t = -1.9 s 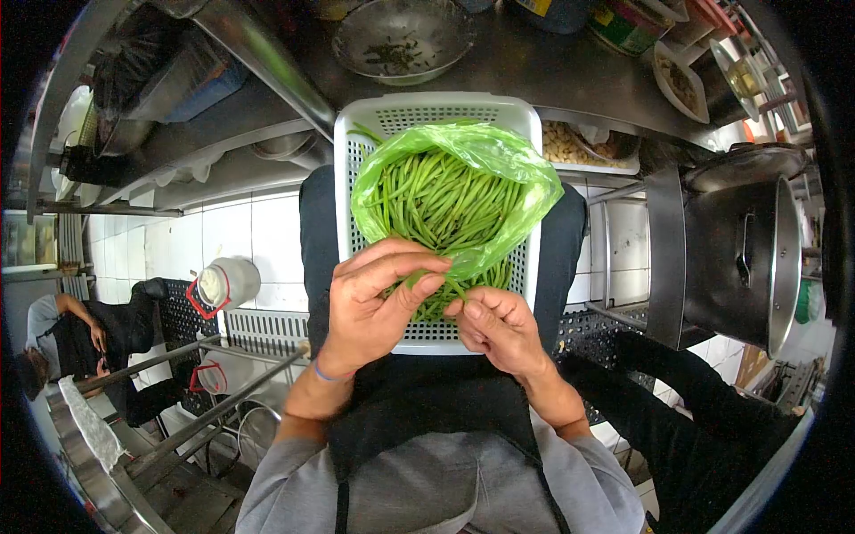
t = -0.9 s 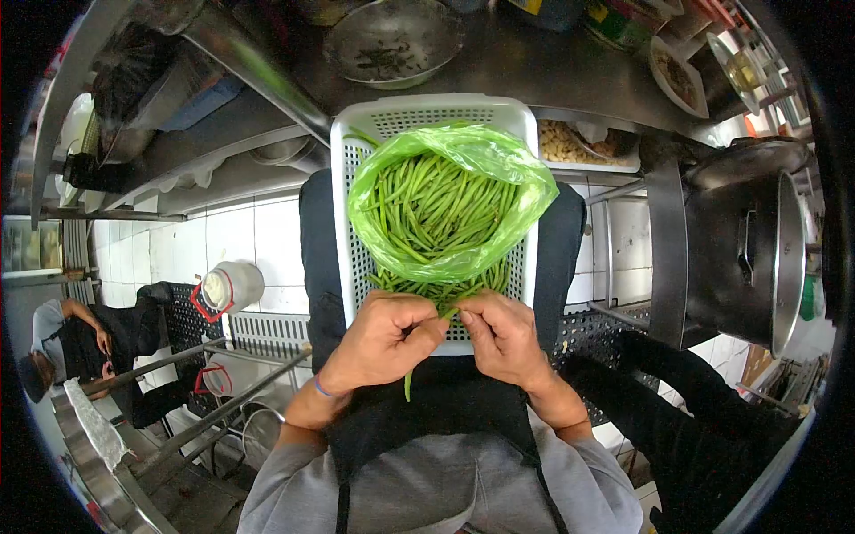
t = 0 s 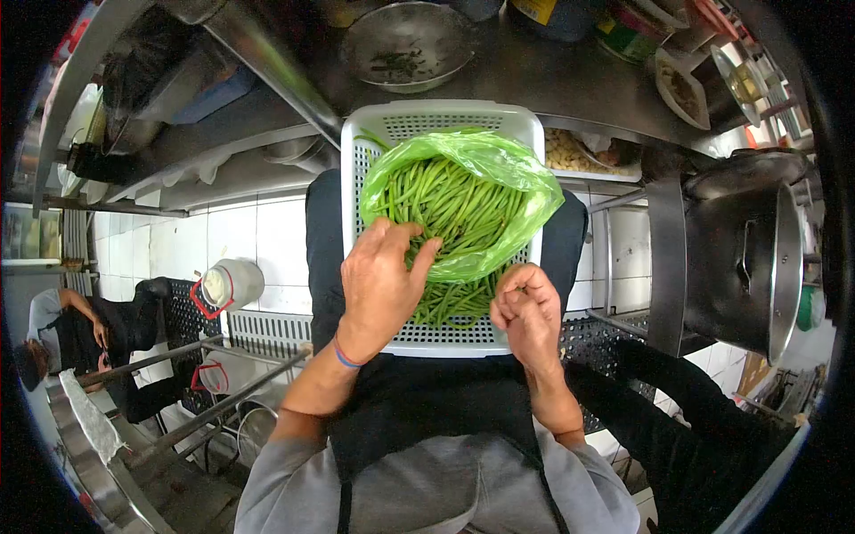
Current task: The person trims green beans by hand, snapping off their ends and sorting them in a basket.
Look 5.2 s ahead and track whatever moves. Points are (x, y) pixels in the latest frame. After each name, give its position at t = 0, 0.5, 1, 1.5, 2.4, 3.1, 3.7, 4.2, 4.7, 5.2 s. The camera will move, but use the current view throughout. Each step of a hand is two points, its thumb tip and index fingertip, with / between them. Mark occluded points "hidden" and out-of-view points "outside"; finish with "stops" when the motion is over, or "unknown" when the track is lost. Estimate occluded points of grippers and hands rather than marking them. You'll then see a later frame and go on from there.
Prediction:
green bean: hidden (359, 290) (440, 293) (448, 330) (447, 304) hidden hidden hidden hidden hidden
green bean: hidden hidden hidden hidden hidden hidden (407, 262) (382, 370) (447, 348) (411, 303)
left hand: (430, 242)/(415, 235) (353, 253)/(357, 253) (441, 304)/(435, 306) (446, 293)/(449, 301) (439, 297)/(434, 294) (438, 311)/(438, 295) (400, 253)/(399, 236) (440, 308)/(439, 311) (458, 318)/(453, 325) (401, 269)/(409, 269)
right hand: (510, 291)/(509, 289) (504, 293)/(499, 290) (457, 313)/(450, 287) (508, 280)/(498, 296) (441, 322)/(448, 325) (500, 301)/(496, 305) (513, 290)/(499, 303) (466, 316)/(447, 288) (500, 290)/(494, 290) (468, 311)/(455, 315)

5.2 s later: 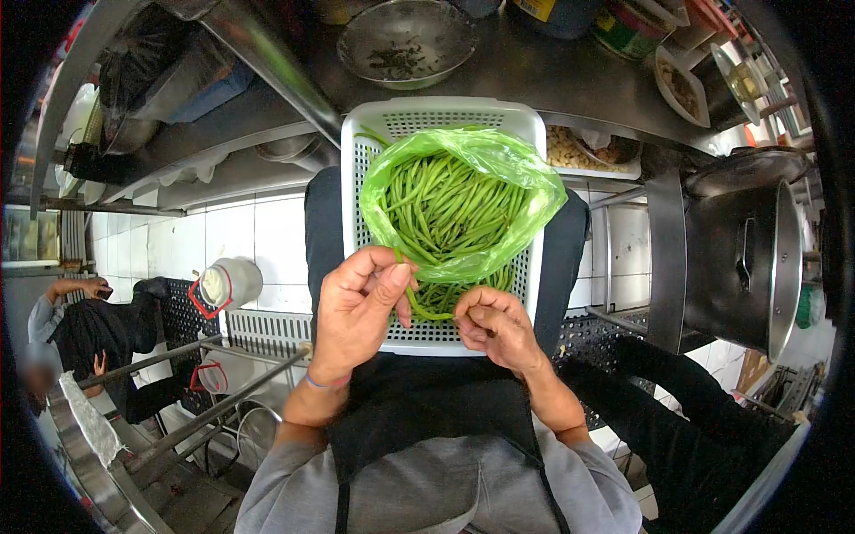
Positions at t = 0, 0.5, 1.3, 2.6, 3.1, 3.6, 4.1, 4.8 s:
green bean: hidden hidden hidden (401, 211) (443, 287) (459, 292) (421, 292) (441, 299)
left hand: (404, 267)/(411, 268) (414, 283)/(415, 281) (424, 258)/(420, 238) (379, 239)/(382, 227) (418, 303)/(414, 304) (442, 321)/(436, 316) (419, 290)/(425, 277) (436, 287)/(438, 274)
right hand: (470, 309)/(457, 313) (451, 318)/(451, 320) (504, 292)/(499, 292) (564, 329)/(557, 338) (500, 273)/(485, 258) (479, 281)/(484, 278) (551, 289)/(538, 285) (455, 316)/(449, 325)

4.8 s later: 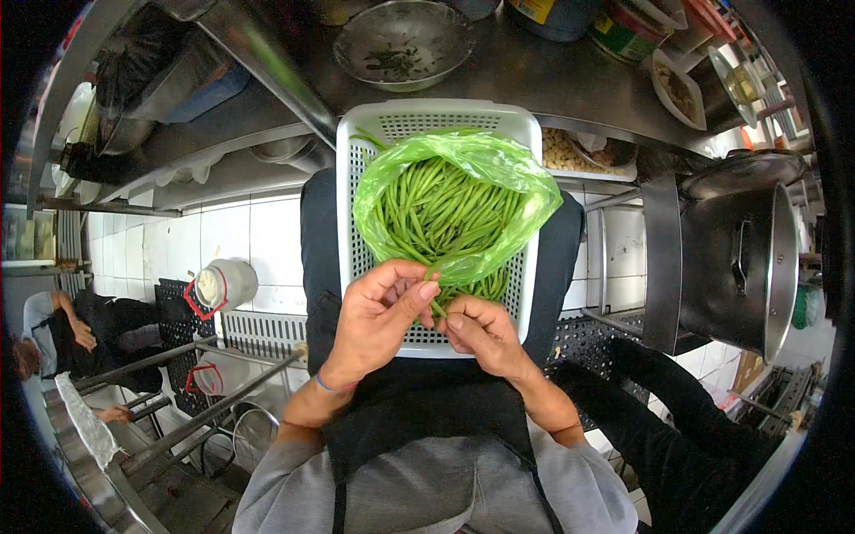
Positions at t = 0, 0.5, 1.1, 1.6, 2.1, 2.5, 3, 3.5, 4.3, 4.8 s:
green bean: hidden hidden hidden hidden hidden hidden hidden hidden (480, 247) (411, 223)
left hand: (430, 290)/(433, 277) (435, 346)/(437, 319) unknown
right hand: (449, 318)/(444, 327) (527, 292)/(519, 292) (544, 293)/(532, 317) (555, 287)/(545, 310) (542, 273)/(523, 307) (566, 305)/(530, 318) outside (491, 258)/(475, 219) (505, 224)/(501, 218) (466, 244)/(440, 248)

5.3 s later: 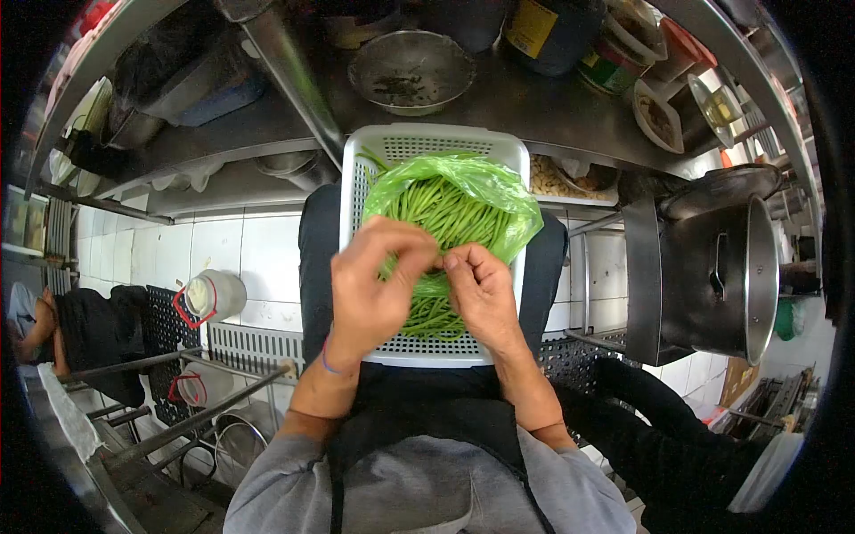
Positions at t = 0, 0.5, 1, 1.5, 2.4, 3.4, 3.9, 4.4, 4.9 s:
green bean: hidden hidden (411, 220) (426, 268) (454, 295) (422, 276) (376, 326) hidden hidden
left hand: (431, 253)/(423, 244) (411, 213)/(402, 208) (392, 241)/(385, 236) (388, 293)/(386, 284) (442, 322)/(443, 324) (417, 246)/(419, 247) (421, 327)/(411, 318) (440, 279)/(437, 257) (388, 239)/(383, 233)
right hand: (447, 258)/(438, 266) (504, 282)/(504, 280) (500, 262)/(482, 266) (484, 253)/(491, 214) (482, 279)/(482, 270) (448, 311)/(429, 321) (475, 284)/(465, 296) (557, 255)/(557, 272) (531, 267)/(514, 293)

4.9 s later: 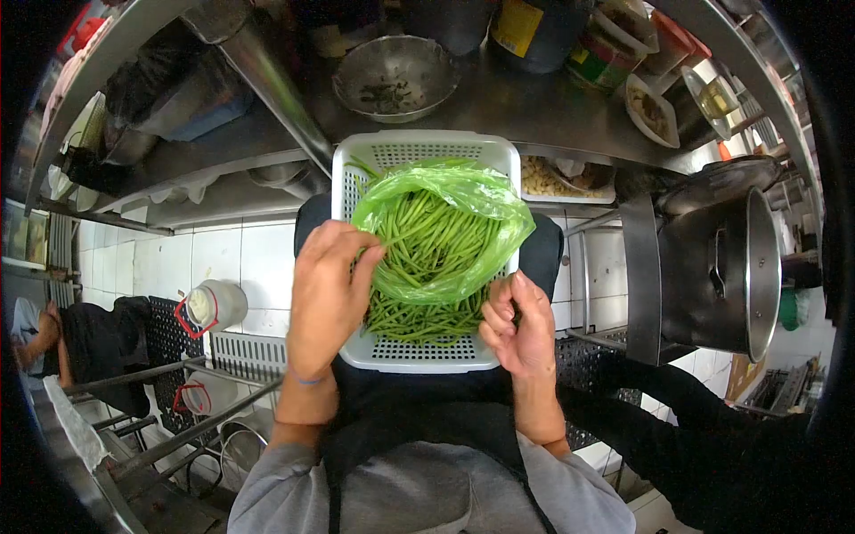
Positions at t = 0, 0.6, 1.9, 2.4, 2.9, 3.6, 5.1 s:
green bean: (407, 234) (416, 277) (412, 288) (418, 294) hidden hidden hidden
left hand: (376, 250)/(370, 244) (369, 294)/(363, 284) (401, 261)/(403, 257) (411, 287)/(408, 281) (409, 325)/(407, 306) (376, 257)/(367, 254) (427, 319)/(418, 316)
right hand: (521, 273)/(505, 300) (464, 273)/(461, 260) (447, 304)/(426, 311) (430, 311)/(418, 327) (511, 296)/(496, 297) (515, 277)/(502, 314) (476, 279)/(464, 288)

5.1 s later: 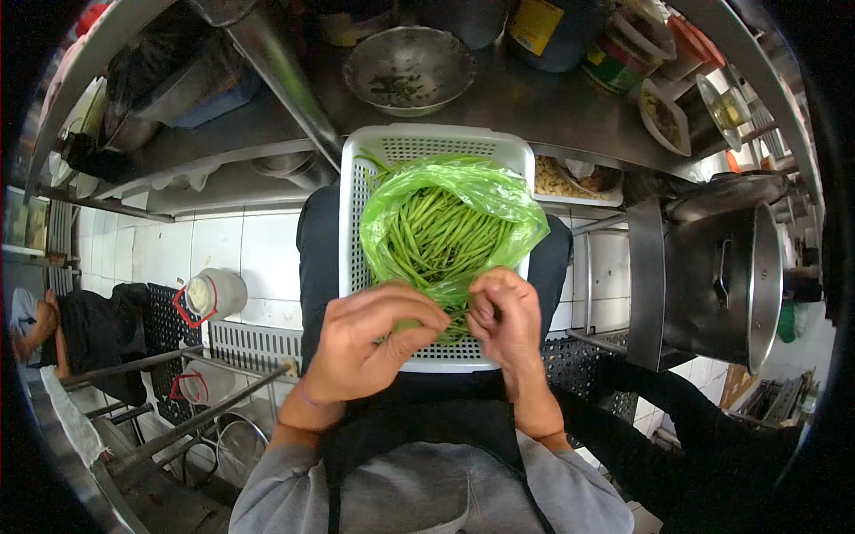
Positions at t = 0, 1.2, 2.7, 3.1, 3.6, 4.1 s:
green bean: (407, 324) (449, 363) hidden hidden hidden hidden
green bean: hidden hidden (448, 342) (445, 323) (452, 328) hidden
left hand: (442, 324)/(432, 319) (436, 381)/(417, 371) (447, 353)/(442, 350) (429, 332)/(406, 346) (445, 347)/(426, 350) (412, 283)/(417, 267)
right hand: (488, 281)/(475, 289) (526, 288)/(518, 290) (492, 296)/(485, 299) (470, 317)/(460, 306) (463, 315)/(463, 309) (515, 300)/(511, 314)

